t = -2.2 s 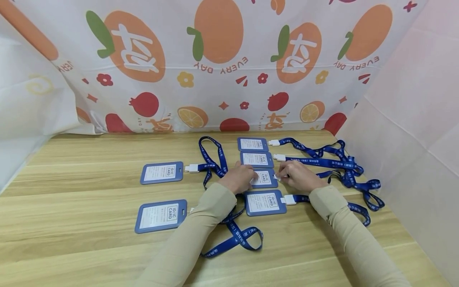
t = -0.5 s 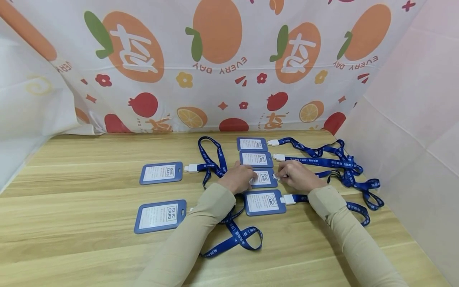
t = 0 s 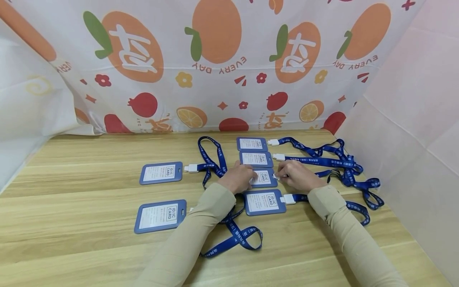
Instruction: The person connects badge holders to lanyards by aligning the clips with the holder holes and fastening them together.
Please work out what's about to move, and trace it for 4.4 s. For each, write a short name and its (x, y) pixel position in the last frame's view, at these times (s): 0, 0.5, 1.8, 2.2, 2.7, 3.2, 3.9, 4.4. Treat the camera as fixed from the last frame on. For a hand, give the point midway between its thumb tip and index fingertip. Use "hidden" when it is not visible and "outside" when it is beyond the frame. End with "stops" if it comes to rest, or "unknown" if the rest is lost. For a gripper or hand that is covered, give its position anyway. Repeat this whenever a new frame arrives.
left hand: (243, 184) (242, 184) (242, 184) (243, 184) (243, 185) (242, 184) (245, 171) (244, 167)
right hand: (266, 178) (265, 178) (265, 177) (265, 176) (265, 176) (265, 176) (268, 166) (268, 161)

